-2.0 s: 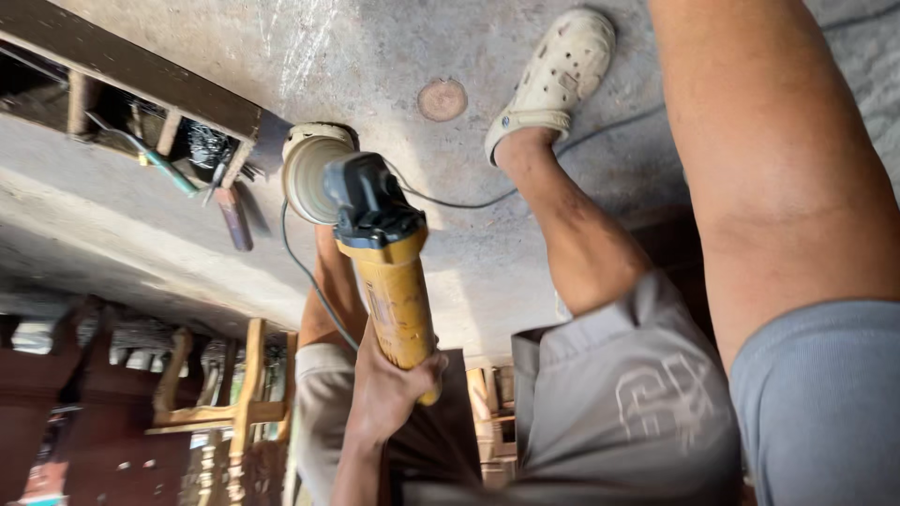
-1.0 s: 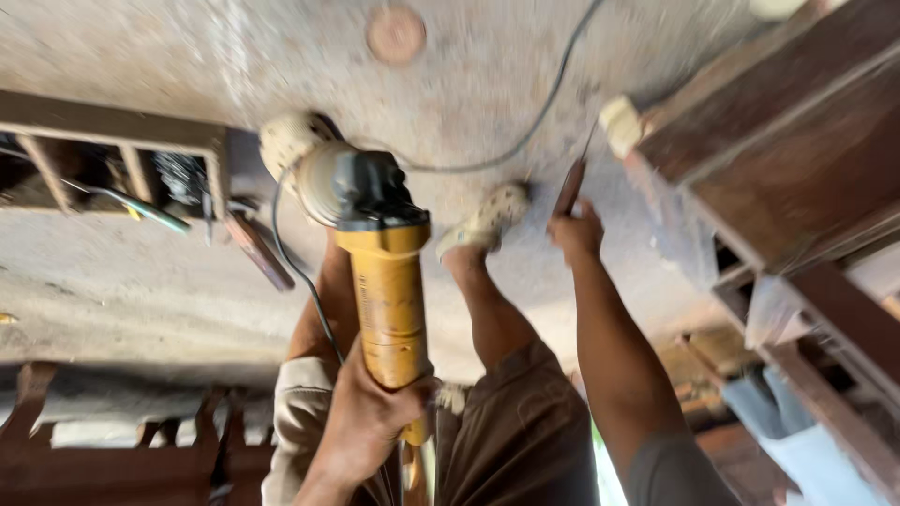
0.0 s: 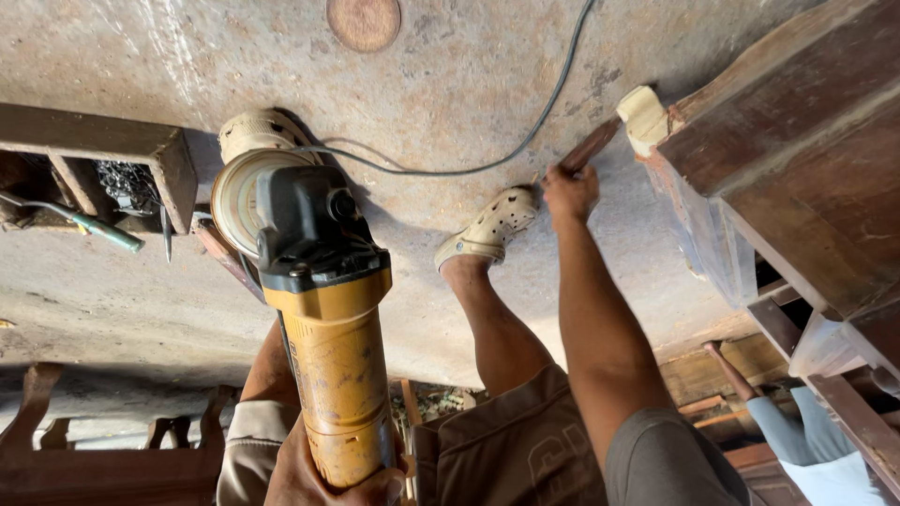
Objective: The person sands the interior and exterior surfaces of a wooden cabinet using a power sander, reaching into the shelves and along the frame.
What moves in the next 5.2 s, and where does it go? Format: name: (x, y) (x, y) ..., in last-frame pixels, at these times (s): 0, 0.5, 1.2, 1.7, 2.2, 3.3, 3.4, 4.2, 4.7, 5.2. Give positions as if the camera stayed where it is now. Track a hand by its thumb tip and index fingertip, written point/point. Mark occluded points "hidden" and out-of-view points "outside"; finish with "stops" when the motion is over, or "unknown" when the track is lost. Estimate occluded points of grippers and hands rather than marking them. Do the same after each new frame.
yellow angle grinder sander: (332, 326) (332, 333) (334, 323) (338, 325) (360, 359) outside outside outside outside outside
wooden-handled chisel: (595, 142) (588, 139) (591, 113) (576, 143) stops
left hand: (392, 448)/(376, 387) (398, 448)/(381, 391) (404, 447)/(385, 392) (406, 474)/(384, 414) (420, 484)/(396, 436) outside outside outside outside outside
right hand: (548, 163)/(564, 160) (541, 165)/(559, 162) (543, 145)/(562, 142) (568, 172)/(595, 162) outside outside outside outside outside outside

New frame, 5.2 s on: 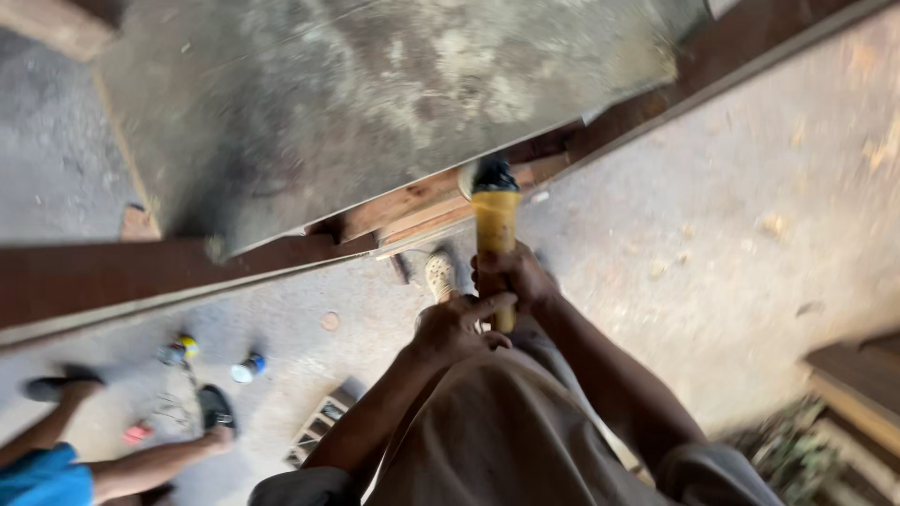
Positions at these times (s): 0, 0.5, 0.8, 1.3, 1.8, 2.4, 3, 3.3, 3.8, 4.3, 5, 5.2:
yellow angle grinder sander: (495, 232) (479, 220) (497, 208) (518, 186) (524, 190) (495, 206) (484, 224) (538, 192) (472, 214) (509, 187) (469, 198) (518, 177)
left hand: (499, 340)/(505, 297) (472, 210)/(478, 223) (492, 194)/(495, 208) (512, 175)/(508, 186) (524, 179)/(512, 185) (502, 195)/(491, 210) (482, 216)/(484, 226) (537, 185)/(534, 203) (462, 207)/(469, 222) (496, 175)/(505, 186) (461, 184)/(464, 198) (512, 153)/(504, 157)
right hand: (487, 261)/(481, 254) (471, 240)/(481, 230) (489, 216)/(500, 208) (514, 190)/(511, 189) (528, 189)/(521, 183) (493, 210)/(487, 206) (477, 240)/(481, 233) (528, 202)/(528, 195) (470, 224)/(473, 218) (493, 197)/(508, 190) (468, 208)/(475, 203) (516, 170)/(510, 170)

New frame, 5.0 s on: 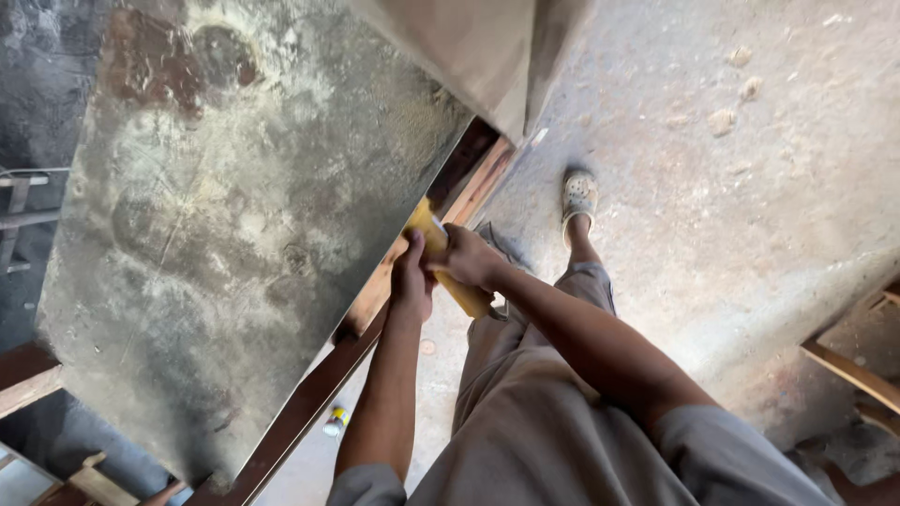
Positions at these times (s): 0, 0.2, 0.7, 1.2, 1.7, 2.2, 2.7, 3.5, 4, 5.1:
yellow angle grinder sander: (433, 239) (464, 194) (483, 200) (440, 228) (405, 286) (476, 200) (472, 209) (415, 284) (437, 244) (406, 275)
left hand: (419, 229)/(435, 232) (444, 174)/(446, 172) (460, 167)/(465, 167) (418, 207)/(424, 209) (384, 275)/(403, 281) (450, 184)/(461, 175) (456, 184)/(452, 184) (392, 266)/(407, 266) (419, 235)/(429, 236) (381, 257)/(395, 262)
right hand: (430, 262)/(441, 242) (448, 204)/(450, 195) (460, 192)/(458, 176) (422, 239)/(424, 233) (392, 303)/(398, 290) (464, 210)/(470, 190) (458, 212)/(455, 208) (398, 292)/(400, 283) (426, 268)/(431, 246) (390, 286)/(390, 277)

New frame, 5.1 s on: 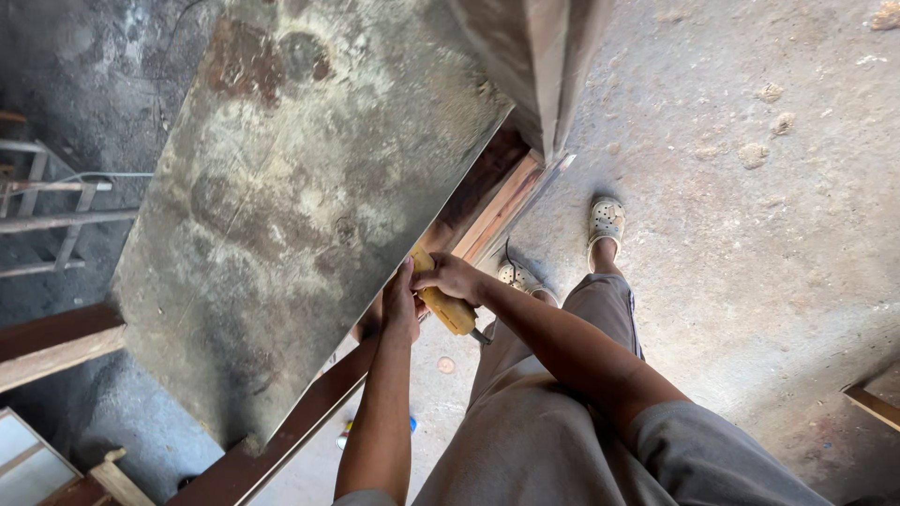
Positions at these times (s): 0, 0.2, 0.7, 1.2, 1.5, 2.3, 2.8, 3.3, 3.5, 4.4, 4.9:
yellow angle grinder sander: (429, 278) (417, 303) (473, 211) (471, 203) (440, 241) (448, 216) (454, 204) (412, 267) (399, 292) (448, 205) (414, 249)
left hand: (406, 261)/(418, 267) (395, 291)/(411, 296) (455, 200)/(464, 200) (456, 178)/(450, 180) (424, 215)/(419, 215) (424, 203)/(435, 200) (433, 169)/(437, 174) (378, 242)/(387, 245) (369, 270)/(382, 270) (415, 165)/(427, 172) (388, 210)/(378, 212)
right hand: (413, 286)/(414, 279) (404, 317)/(409, 307) (464, 226)/(470, 208) (457, 199)/(454, 194) (424, 237)/(422, 234) (437, 227)/(445, 210) (445, 192)/(443, 191) (395, 256)/(394, 254) (382, 285)/(381, 282) (440, 176)/(438, 160) (395, 232)/(395, 216)

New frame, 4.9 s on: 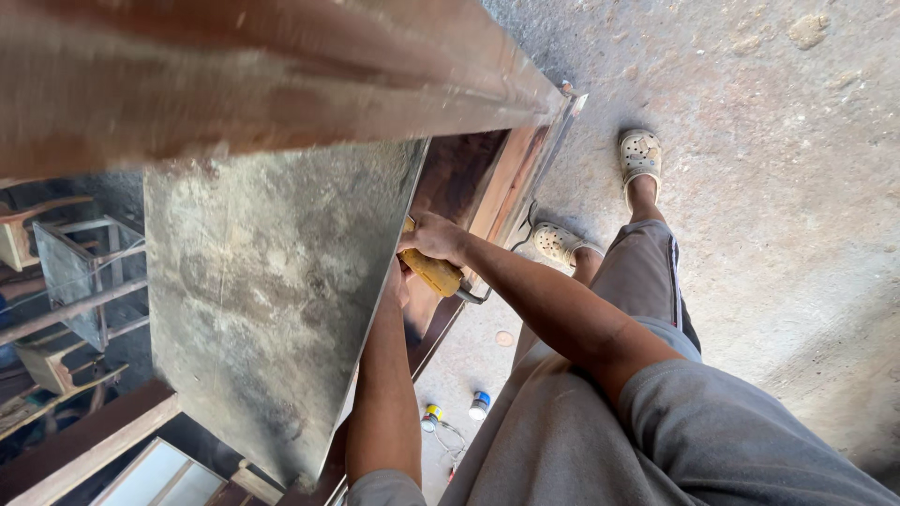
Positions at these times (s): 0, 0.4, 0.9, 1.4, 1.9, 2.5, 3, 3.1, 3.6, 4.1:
yellow angle grinder sander: (419, 256) (414, 295) (417, 301) (489, 181) (454, 237) (473, 273) (481, 244) (464, 261) (409, 332) (411, 276)
left hand: (382, 225)/(377, 226) (380, 272)/(393, 268) (396, 287)/(410, 282) (461, 159)/(475, 160) (433, 224)/(451, 229) (456, 268)/(487, 265) (461, 264)/(494, 240) (444, 286)/(476, 261) (395, 352)/(416, 318) (398, 288)/(426, 256)
right hand: (392, 247)/(391, 229) (392, 293)/(394, 280) (414, 314)/(418, 292) (471, 192)/(471, 175) (444, 255)/(445, 242) (475, 294)/(475, 286) (499, 238)/(499, 236) (482, 250)/(488, 249) (421, 334)/(422, 328) (429, 286)/(433, 277)

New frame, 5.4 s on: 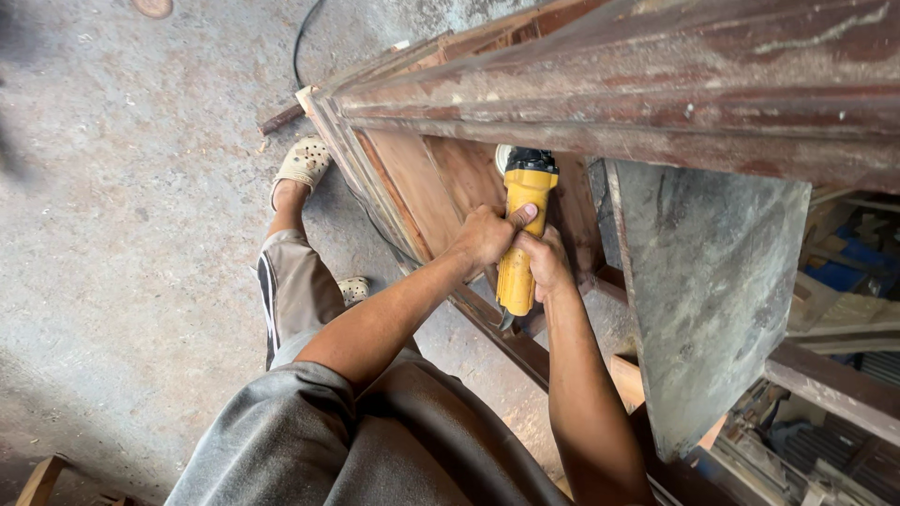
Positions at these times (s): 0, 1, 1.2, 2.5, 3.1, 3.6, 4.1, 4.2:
yellow angle grinder sander: (525, 219) (507, 216) (505, 202) (503, 188) (545, 230) (547, 265) (511, 212) (526, 216)
left hand: (534, 206)/(511, 228) (524, 211)/(490, 230) (518, 191)/(488, 219) (515, 175)/(490, 199) (553, 221)/(530, 248) (562, 258)/(525, 277) (524, 196)/(490, 223) (539, 206)/(503, 232)
right hand: (514, 231)/(506, 227) (504, 231)/(495, 219) (501, 218)/(492, 207) (502, 201)/(491, 195) (536, 245)/(527, 241) (541, 276)/(529, 260) (508, 223)/(497, 213) (521, 232)/(511, 224)

